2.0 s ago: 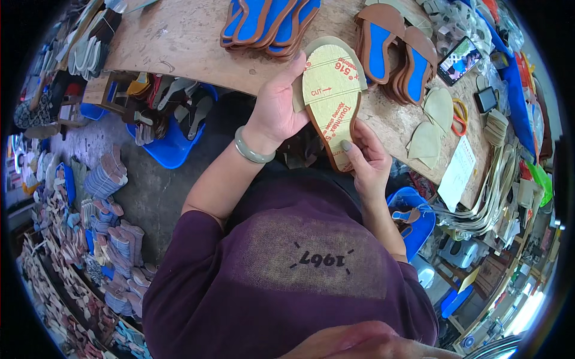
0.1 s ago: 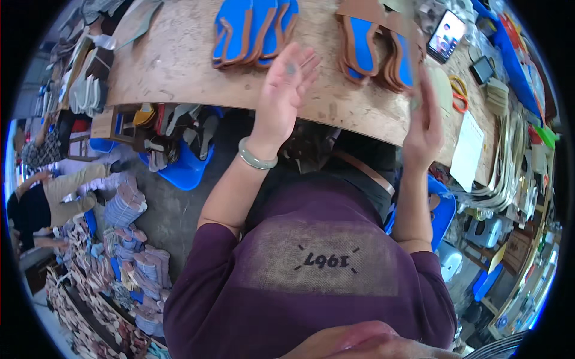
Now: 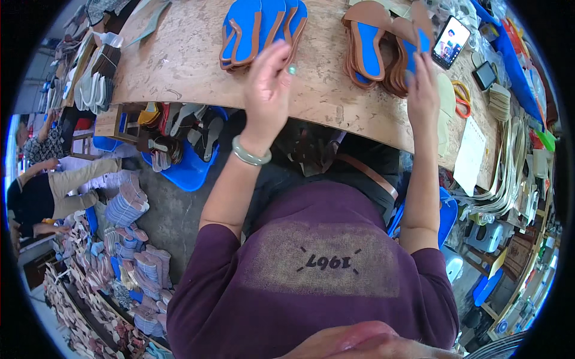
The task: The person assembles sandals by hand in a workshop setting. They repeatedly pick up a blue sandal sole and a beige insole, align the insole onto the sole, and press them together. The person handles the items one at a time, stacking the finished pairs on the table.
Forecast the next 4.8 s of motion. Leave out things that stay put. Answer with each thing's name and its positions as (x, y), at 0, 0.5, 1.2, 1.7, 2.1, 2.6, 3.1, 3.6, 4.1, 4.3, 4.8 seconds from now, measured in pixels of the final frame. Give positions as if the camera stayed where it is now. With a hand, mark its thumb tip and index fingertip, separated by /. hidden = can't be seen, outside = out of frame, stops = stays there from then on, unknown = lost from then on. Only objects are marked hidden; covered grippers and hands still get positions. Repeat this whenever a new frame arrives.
blue sandal sole with brown edging: (414, 47) (419, 59) stops
blue sandal sole with brown edging and black mark underneath: hidden (218, 25) (472, 135) (467, 134) (474, 138) (452, 123) (402, 110) (402, 113) (399, 113) (387, 107) (432, 44)
blue sandal sole with brown edging: hidden hidden hidden hidden hidden hidden hidden hidden hidden (266, 23) (256, 13)
brown and beige toe cover: (415, 20) (415, 26) (414, 33) stops
brown and beige toe cover: (432, 130) (432, 130) (432, 130) (442, 127) (435, 123) (413, 101) (382, 84) (389, 84) (394, 74) (378, 59) (431, 28)
left hand: (293, 69)/(287, 49) (206, 48)/(201, 37) (424, 132)/(425, 112) (436, 134)/(438, 127) (443, 120)/(450, 116) (404, 75)/(431, 85) (379, 60)/(409, 68) (382, 63)/(413, 73) (387, 76)/(402, 76) (362, 65)/(376, 60) (273, 33)/(254, 14)
right hand: (405, 73)/(416, 55) (372, 91)/(382, 71) (465, 139)/(465, 129) (467, 142)/(459, 127) (480, 162)/(464, 126) (431, 154)/(457, 136) (387, 145)/(420, 120) (387, 148)/(418, 122) (384, 148)/(414, 120) (401, 156)/(425, 119) (427, 76)/(435, 58)

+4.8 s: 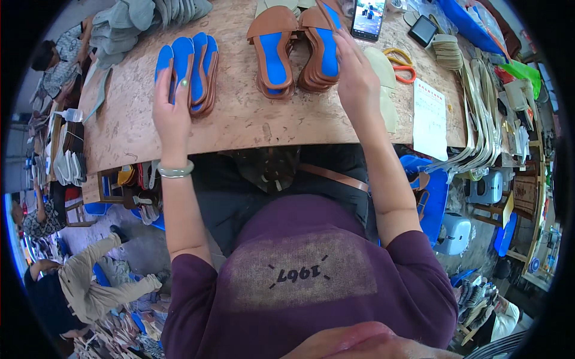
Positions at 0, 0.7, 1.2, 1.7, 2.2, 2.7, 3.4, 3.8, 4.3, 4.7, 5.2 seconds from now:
blue sandal sole with brown edging and black mark underneath: (332, 22) (331, 37) stops
blue sandal sole with brown edging: (163, 72) (150, 79) (371, 77) (405, 98) (407, 98) (414, 100) (420, 103) (410, 100) (336, 112) stops
brown and beige toe cover: (329, 7) (332, 12) (325, 18) stops
brown and beige toe cover: hidden (384, 107) (384, 107) (384, 107) (387, 98) (390, 100) (361, 97) (340, 86) (324, 65) (328, 65) (329, 64)
stack of beige toe covers: (387, 112) (387, 112) (387, 112) (387, 112) (389, 101) (393, 102) (368, 99) (345, 89) (311, 104) stops
left hand: (184, 82)/(166, 69) (149, 102)/(145, 92) (311, 133)/(308, 105) (370, 117)/(369, 97) (375, 111)/(373, 94) (387, 108)/(389, 107) (345, 97)/(353, 86) (307, 71)/(340, 68) (295, 70)/(327, 65) stops
right hand: (338, 58)/(338, 36) (310, 72)/(314, 56) (347, 98)/(334, 76) (398, 104)/(398, 93) (404, 106)/(405, 94) (409, 111)/(409, 97) (419, 118)/(413, 91) (395, 132)/(416, 101) (333, 150)/(356, 115) stops

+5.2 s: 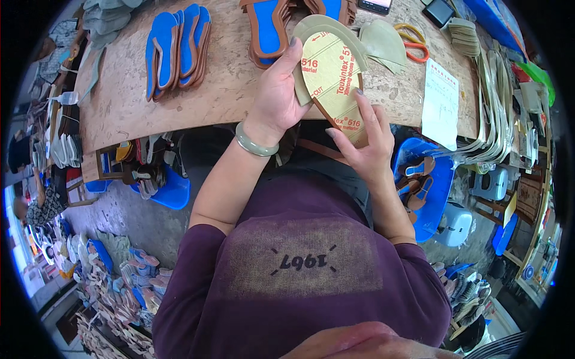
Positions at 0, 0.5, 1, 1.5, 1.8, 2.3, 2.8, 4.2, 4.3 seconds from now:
blue sandal sole with brown edging: (335, 85) (331, 83) (331, 83) (333, 84) (345, 65) (341, 10) (328, 5) stops
blue sandal sole with brown edging: hidden hidden hidden hidden hidden hidden (155, 43) (409, 74) (395, 76)
brown and beige toe cover: (327, 31) (324, 31) (324, 33) (327, 34) (332, 38) outside outside stops
stack of beige toe covers: (304, 72) (300, 76) (303, 66) (308, 73) (308, 55) (241, 88) (152, 126) (313, 47) (314, 50)
left hand: (290, 39)/(325, 35) (288, 39)/(322, 34) (303, 47)/(323, 42) (290, 42)/(325, 35) (277, 41)/(316, 31) (222, 84)/(249, 69) (133, 136)/(142, 105) (277, 40)/(312, 31) (278, 36)/(316, 27)
right hand: (333, 131)/(358, 90) (332, 128)/(354, 87) (334, 124)/(352, 87) (336, 129)/(354, 91) (350, 121)/(354, 83) outside (152, 77)/(150, 51) (376, 113)/(421, 82) (373, 117)/(417, 84)

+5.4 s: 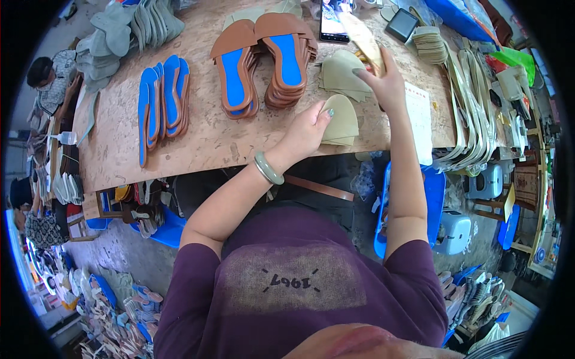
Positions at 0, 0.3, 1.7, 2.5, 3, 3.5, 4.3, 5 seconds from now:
blue sandal sole with brown edging: (366, 43) (346, 49) (366, 69) (329, 122) (312, 125) (313, 125) (311, 124) (322, 68)
brown and beige toe cover: (342, 70) (342, 70) (345, 100) (301, 73) (299, 73) (304, 72) (301, 72) (337, 16)
brown and beige toe cover: hidden hidden hidden (288, 112) (281, 116) (282, 117) (277, 120) (220, 107)
left hand: (330, 112)/(334, 107) (330, 117)/(329, 96) (347, 107)/(356, 93) (266, 76)/(307, 71) (263, 78)/(303, 71) (264, 79)/(303, 74) (269, 86)/(301, 79) (190, 109)/(210, 86)
right hand: (362, 71)/(383, 48) (355, 75)/(364, 45) (374, 95)/(393, 56) (326, 160)/(362, 122) (316, 158)/(349, 118) (315, 159)/(348, 121) (314, 160)/(345, 120) (320, 78)/(315, 68)

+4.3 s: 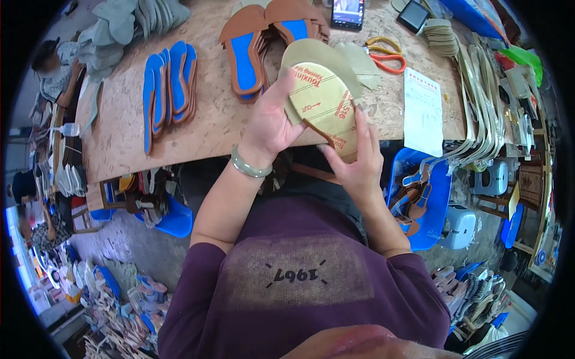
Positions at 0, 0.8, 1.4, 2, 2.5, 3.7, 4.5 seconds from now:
blue sandal sole with brown edging: (327, 108) (340, 52) (242, 43) (244, 49) stops
blue sandal sole with brown edging: (149, 103) (149, 103) (149, 103) (149, 103) (151, 104) (289, 111) (300, 112)
brown and beige toe cover: (316, 56) (355, 1) (239, 12) (240, 22) stops
brown and beige toe cover: (291, 103) (233, 90) (195, 154) (127, 327) (133, 328) (267, 137) (269, 75)
left hand: (283, 68)/(316, 63) (198, 92)/(220, 69) (168, 156)/(179, 131) (153, 338)/(169, 346) (151, 322)/(166, 331) (235, 120)/(260, 106) (238, 70)/(278, 50)
right hand: (327, 146)/(360, 106) (336, 62)/(329, 53) (243, 50)/(258, 25) (150, 143)/(147, 112) (168, 130)/(165, 121) (315, 164)/(327, 113) (308, 161)/(340, 117)

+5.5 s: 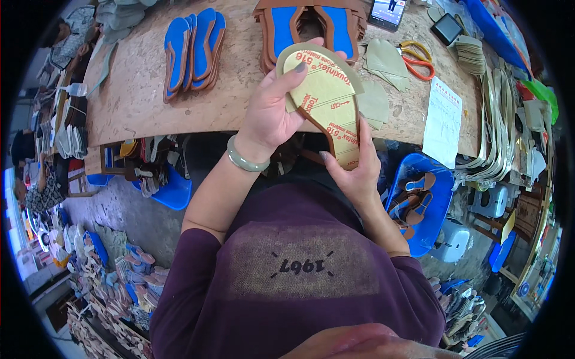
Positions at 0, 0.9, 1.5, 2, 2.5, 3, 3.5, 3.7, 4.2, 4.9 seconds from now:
blue sandal sole with brown edging: (331, 103) (289, 12) (282, 19) stops
blue sandal sole with brown edging: (174, 58) (174, 58) (170, 54) (363, 64) (429, 92) (436, 97) (432, 96) (443, 97) (365, 97) (364, 100)
brown and beige toe cover: (314, 54) outside outside outside outside outside outside outside hidden hidden
stack of beige toe covers: (374, 104) (374, 104) (374, 104) (374, 104) (374, 104) (374, 104) (373, 92) (365, 85) (330, 85) (329, 88)
left hand: (298, 60)/(320, 42) (178, 72)/(160, 61) (165, 78)/(161, 69) (262, 111)/(260, 85) (364, 102)/(372, 85) (374, 99)/(388, 79) (362, 81)/(387, 79) (347, 67)/(377, 71) (320, 56)/(356, 58) (323, 56)/(359, 61)
right hand: (325, 154)/(363, 115) (266, 34)/(279, 14) (256, 81)/(258, 58) (328, 77)/(320, 54) (425, 103)/(432, 89) (420, 118)/(428, 95) (435, 128)/(414, 78) (420, 135)/(430, 95) (345, 145)/(391, 110) (346, 143)/(390, 110)

